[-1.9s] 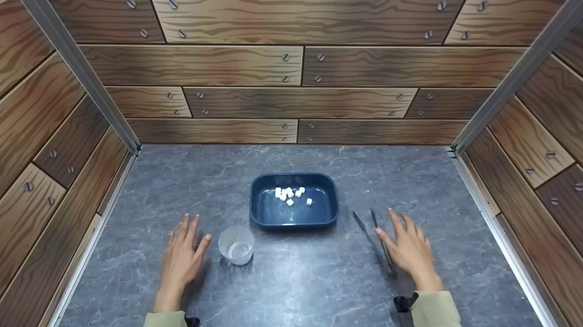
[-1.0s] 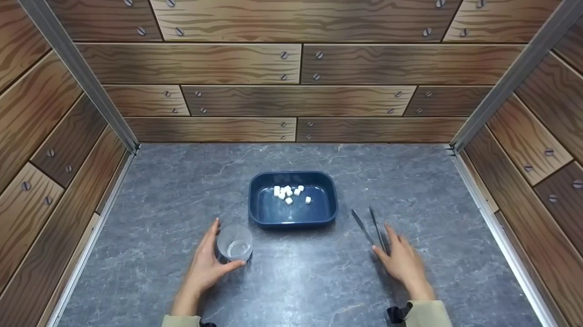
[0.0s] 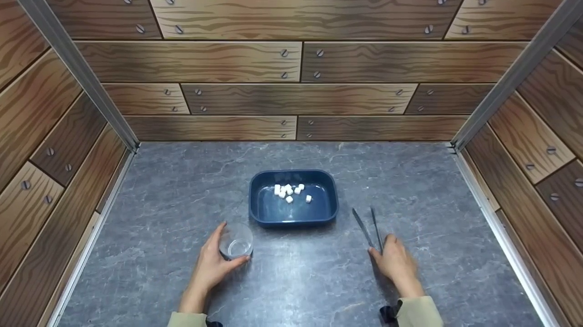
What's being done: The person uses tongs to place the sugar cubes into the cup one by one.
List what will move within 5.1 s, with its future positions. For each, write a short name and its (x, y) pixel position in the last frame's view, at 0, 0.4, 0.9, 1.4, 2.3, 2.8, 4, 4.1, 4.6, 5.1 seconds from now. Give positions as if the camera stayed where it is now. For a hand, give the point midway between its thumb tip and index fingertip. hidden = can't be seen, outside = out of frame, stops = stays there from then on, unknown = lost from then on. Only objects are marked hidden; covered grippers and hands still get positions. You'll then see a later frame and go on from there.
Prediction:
dark metal tongs: (373, 236) (373, 236) (374, 235) (378, 233) (375, 224) (366, 212) (331, 206) (329, 204) (326, 202) (324, 203)
right hand: (385, 247) (385, 249) (387, 251) (394, 247) (390, 235) (380, 226) (350, 218) (348, 216) (343, 213) (342, 212)

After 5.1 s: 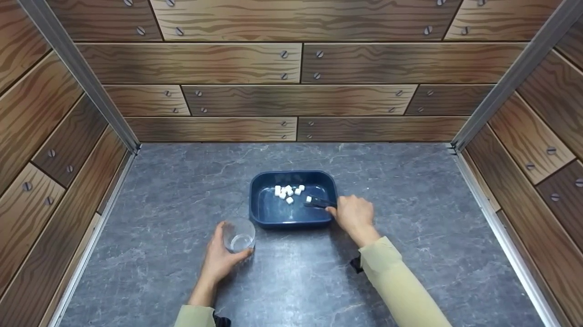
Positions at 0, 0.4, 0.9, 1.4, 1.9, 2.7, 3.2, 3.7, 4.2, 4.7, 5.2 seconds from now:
dark metal tongs: (324, 203) (324, 203) (324, 204) (323, 205) (317, 207) (286, 220) (269, 231) (279, 223) (302, 208) (312, 203) (312, 203)
white sugar cube: (309, 199) (309, 199) (309, 198) (306, 199) (298, 199) (261, 213) (242, 226) (238, 243) stops
right hand: (342, 213) (342, 212) (343, 211) (344, 215) (340, 220) (312, 232) (296, 241) (302, 235) (321, 221) (332, 215) (332, 214)

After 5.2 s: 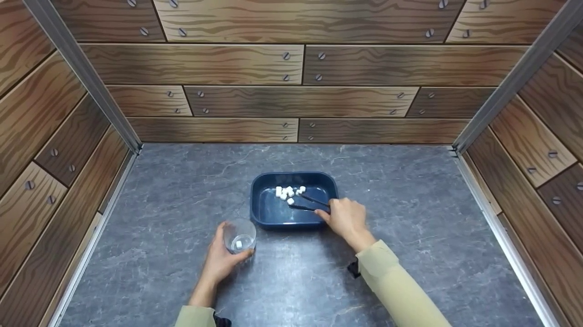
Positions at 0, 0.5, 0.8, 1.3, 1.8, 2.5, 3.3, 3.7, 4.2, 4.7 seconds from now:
dark metal tongs: (312, 204) (310, 206) (309, 207) (306, 205) (306, 204) (304, 204) (305, 207) (302, 208) (291, 212) (276, 224)
white sugar cube: (291, 202) (291, 202) (291, 202) (291, 202) (291, 202) (292, 200) (291, 201) (285, 200) (269, 205) (252, 217)
right hand: (332, 216) (330, 217) (328, 215) (326, 212) (324, 212) (323, 212) (326, 216) (324, 219) (313, 225) (301, 236)

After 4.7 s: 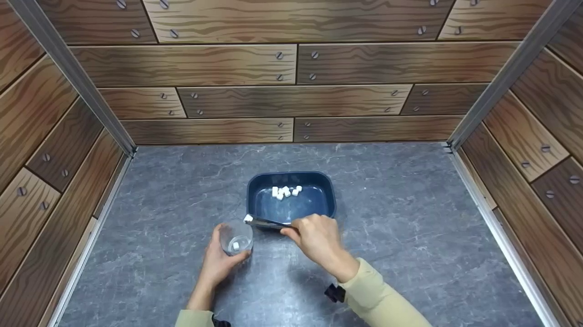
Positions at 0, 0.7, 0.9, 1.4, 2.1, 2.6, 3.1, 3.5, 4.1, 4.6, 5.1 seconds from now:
dark metal tongs: (272, 224) (272, 222) (279, 219) (306, 199) (317, 194) (314, 198) (311, 201) (310, 199) stops
white sugar cube: (248, 218) (246, 245) stops
right hand: (298, 236) (296, 235) (302, 231) (327, 213) (338, 207) (333, 208) (331, 208) stops

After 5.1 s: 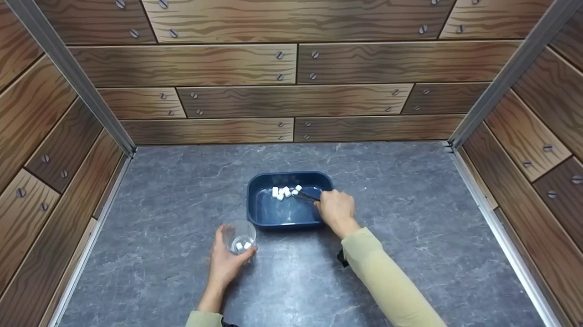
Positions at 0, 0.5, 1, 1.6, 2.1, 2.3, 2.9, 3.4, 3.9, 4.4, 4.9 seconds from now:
dark metal tongs: (310, 195) (310, 197) (309, 201) (305, 204) (291, 212) (280, 221) (272, 223) (292, 206) (301, 203) stops
white sugar cube: (294, 193) (295, 193) (291, 193) (286, 195) (268, 203) (255, 213) (245, 237) stops
right hand: (328, 206) (329, 207) (329, 212) (325, 218) (313, 225) (304, 233) (299, 238) (314, 218) (323, 215) stops

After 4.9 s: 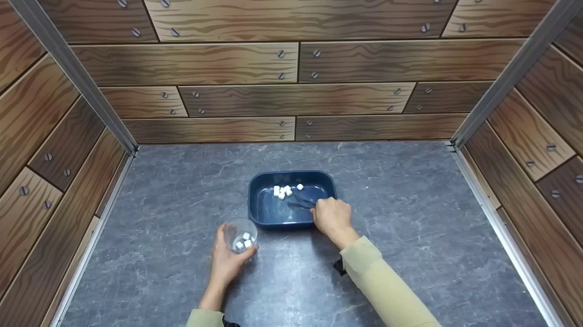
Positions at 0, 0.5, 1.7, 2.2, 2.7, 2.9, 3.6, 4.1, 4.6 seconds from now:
dark metal tongs: (303, 203) (302, 199) (302, 197) (302, 200) (300, 201) (299, 201) (283, 210) (264, 226) (276, 215)
white sugar cube: (289, 193) (289, 193) (291, 191) (291, 194) (286, 192) (283, 191) (265, 200) (245, 232) hidden
right hand: (325, 214) (322, 210) (320, 209) (321, 212) (321, 214) (320, 215) (307, 225) (292, 239) (300, 226)

